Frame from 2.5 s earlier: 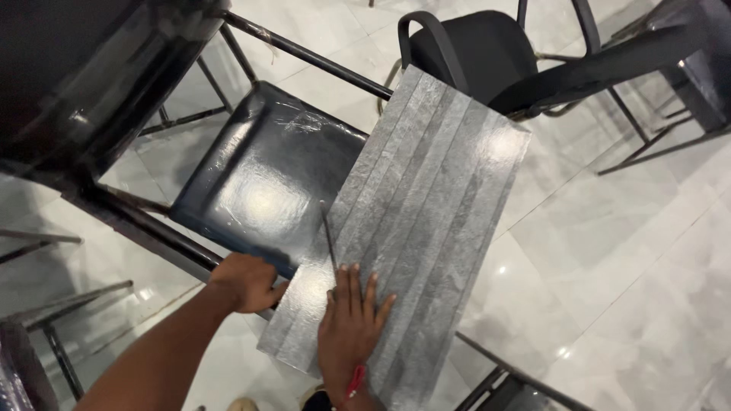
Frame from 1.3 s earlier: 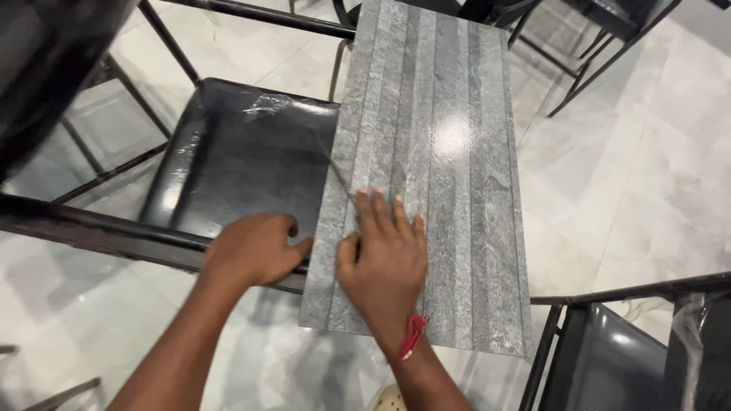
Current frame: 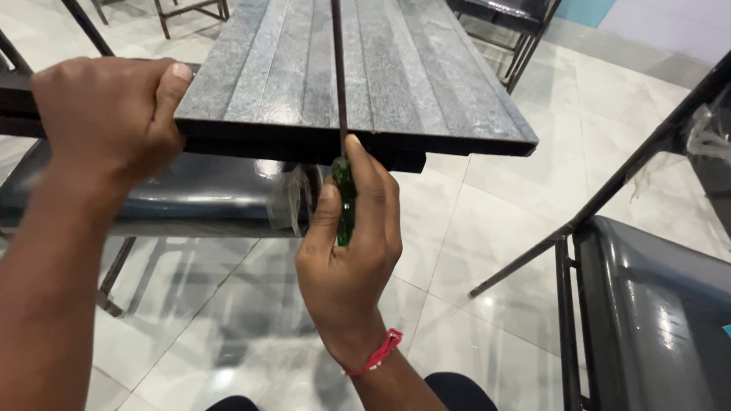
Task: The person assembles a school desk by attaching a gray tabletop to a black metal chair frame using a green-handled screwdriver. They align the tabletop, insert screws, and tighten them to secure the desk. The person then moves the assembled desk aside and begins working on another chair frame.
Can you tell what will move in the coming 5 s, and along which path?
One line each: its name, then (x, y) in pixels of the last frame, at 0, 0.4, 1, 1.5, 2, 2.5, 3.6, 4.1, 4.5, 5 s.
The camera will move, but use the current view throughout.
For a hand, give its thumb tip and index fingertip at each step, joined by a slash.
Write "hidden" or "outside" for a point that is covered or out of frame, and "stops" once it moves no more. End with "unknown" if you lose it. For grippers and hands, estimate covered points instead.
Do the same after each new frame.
green-handled screwdriver: (343, 148) (345, 153) (443, 126) (435, 114) (379, 244) (544, 176) (730, 91) outside outside outside
left hand: (185, 67)/(160, 108) (173, 71)/(153, 125) (199, 135)/(160, 104) (213, 128)/(173, 100) (215, 129)/(184, 94) (210, 112)/(159, 95) outside outside outside outside
right hand: (329, 181)/(351, 134) (328, 191)/(349, 153) (404, 175)/(448, 126) (405, 158)/(442, 105) (376, 281)/(387, 235) (483, 155)/(543, 131) (535, 61)/outside outside outside outside

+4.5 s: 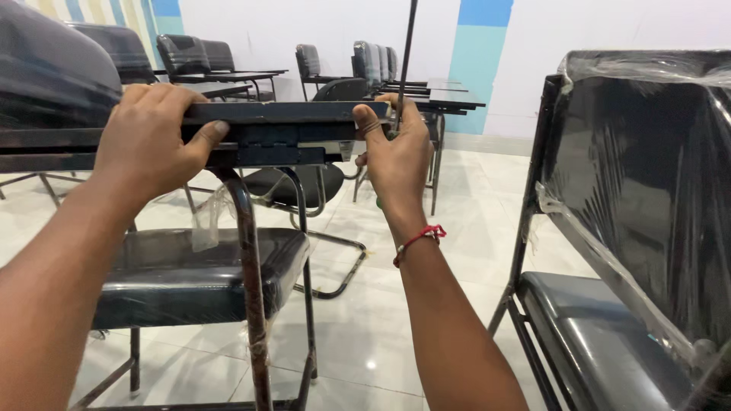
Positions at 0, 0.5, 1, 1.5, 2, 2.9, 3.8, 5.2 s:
green-handled screwdriver: (399, 112) (384, 110) (378, 122) (286, 231) (274, 268) (219, 223) (274, 243) (333, 169)
left hand: (222, 130)/(196, 101) (219, 152)/(162, 91) (241, 163)/(177, 102) (248, 177)/(178, 114) (250, 182)/(176, 110) (252, 178)/(186, 117) (243, 184)/(176, 114) (258, 154)/(242, 98)
right hand: (353, 104)/(373, 106) (340, 103)/(366, 110) (334, 112)/(381, 79) (277, 252)/(286, 221) (257, 278)/(266, 249) (237, 197)/(212, 211) (289, 233)/(263, 229) (351, 177)/(366, 165)

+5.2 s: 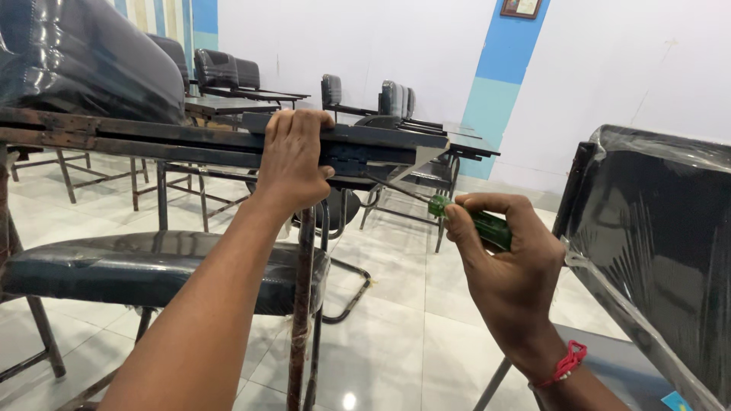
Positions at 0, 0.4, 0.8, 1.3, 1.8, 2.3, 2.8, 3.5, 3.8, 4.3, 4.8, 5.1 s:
green-handled screwdriver: (432, 202) (435, 196) (431, 192) (396, 165) (347, 168) (389, 156) (402, 167) (419, 181) (429, 181) (413, 199) (424, 219) (423, 219)
left hand: (329, 173)/(328, 123) (333, 172)/(327, 126) (334, 173)/(326, 128) (372, 187)/(322, 124) (360, 161)/(320, 132) (363, 172)/(324, 131) (359, 161)/(321, 124) (366, 177)/(319, 130) (364, 179)/(317, 130) (364, 181)/(318, 135) (358, 186)/(320, 130) (360, 188)/(320, 130)
right hand: (449, 211)/(463, 202) (449, 198)/(465, 194) (449, 192)/(464, 196) (405, 135)/(421, 134) (338, 178)/(339, 121) (405, 157)/(411, 109) (346, 165)/(342, 118) (413, 164)/(442, 148) (412, 172)/(438, 159) (434, 226)/(450, 210) (447, 255)/(455, 229) (445, 255)/(450, 222)

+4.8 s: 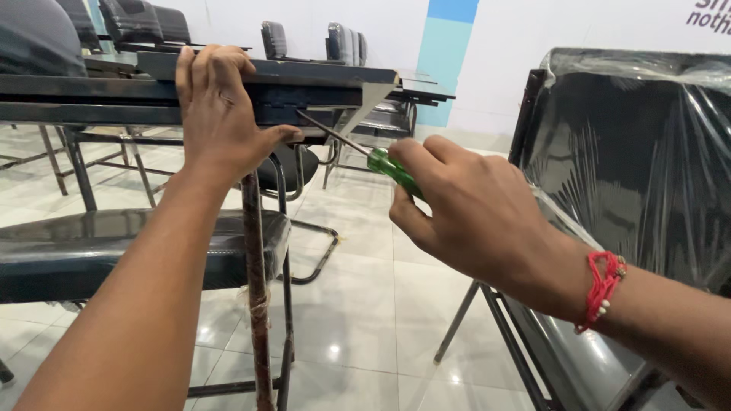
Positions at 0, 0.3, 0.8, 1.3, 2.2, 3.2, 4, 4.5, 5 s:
green-handled screwdriver: (372, 156) (371, 157) (363, 122) (338, 114) (340, 96) (377, 110) (353, 113) (352, 106) (333, 40)
left hand: (301, 134)/(245, 69) (304, 136)/(244, 68) (306, 129)/(245, 68) (300, 118)/(266, 63) (300, 104)/(288, 99) (299, 137)/(282, 113) (297, 123)/(286, 114) (293, 119)/(293, 106) (302, 87)/(273, 108)
right hand: (400, 193)/(406, 165) (398, 193)/(400, 157) (391, 129)/(394, 128) (364, 129)/(347, 115) (313, 108)/(357, 75) (380, 94)/(419, 87) (296, 123)/(353, 73) (309, 132)/(360, 74) (304, 108)/(333, 33)

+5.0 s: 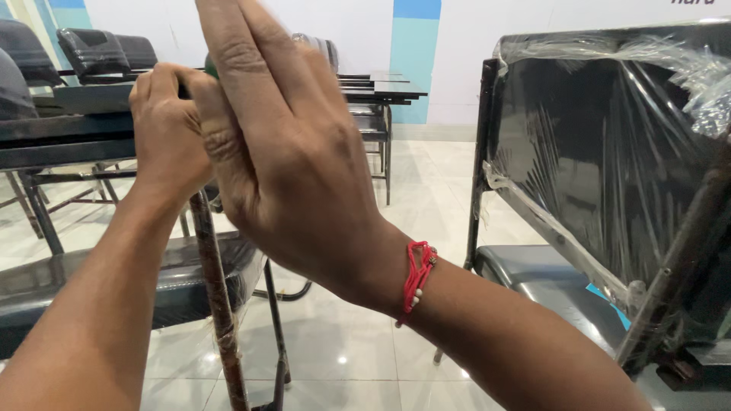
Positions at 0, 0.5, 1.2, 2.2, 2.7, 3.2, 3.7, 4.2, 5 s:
green-handled screwdriver: (212, 69) (206, 86) (222, 89) (279, 129) (296, 125) (304, 134) (296, 136) (285, 143) (257, 139)
left hand: (242, 111)/(215, 135) (226, 108)/(216, 116) (248, 112)/(230, 87) (257, 146)/(247, 140) (269, 147)/(254, 138) (264, 148)/(259, 128) (265, 148)/(254, 133) (265, 150)/(249, 137) (265, 148)/(248, 136)
right hand: (199, 139)/(205, 63) (174, 138)/(170, 74) (168, 91)/(169, 39) (250, 120)/(285, 118) (286, 119)/(315, 118) (328, 157)/(318, 133) (315, 145)/(352, 163) (307, 149)/(325, 161) (285, 147)/(315, 157)

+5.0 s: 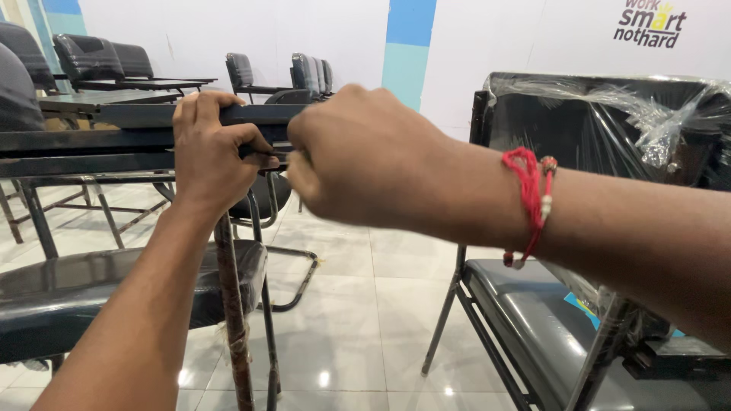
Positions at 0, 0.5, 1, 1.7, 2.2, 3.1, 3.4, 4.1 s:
green-handled screwdriver: (289, 159) (311, 164) (288, 155) (314, 167) (337, 157) (332, 161) (331, 164) (333, 181)
right hand: (314, 167)/(339, 176) (305, 181)/(311, 141) (325, 166)/(325, 162) (322, 183)/(323, 167) (341, 147)/(347, 146) (352, 161)/(342, 172) (367, 175)/(366, 170) (348, 177)/(358, 200)

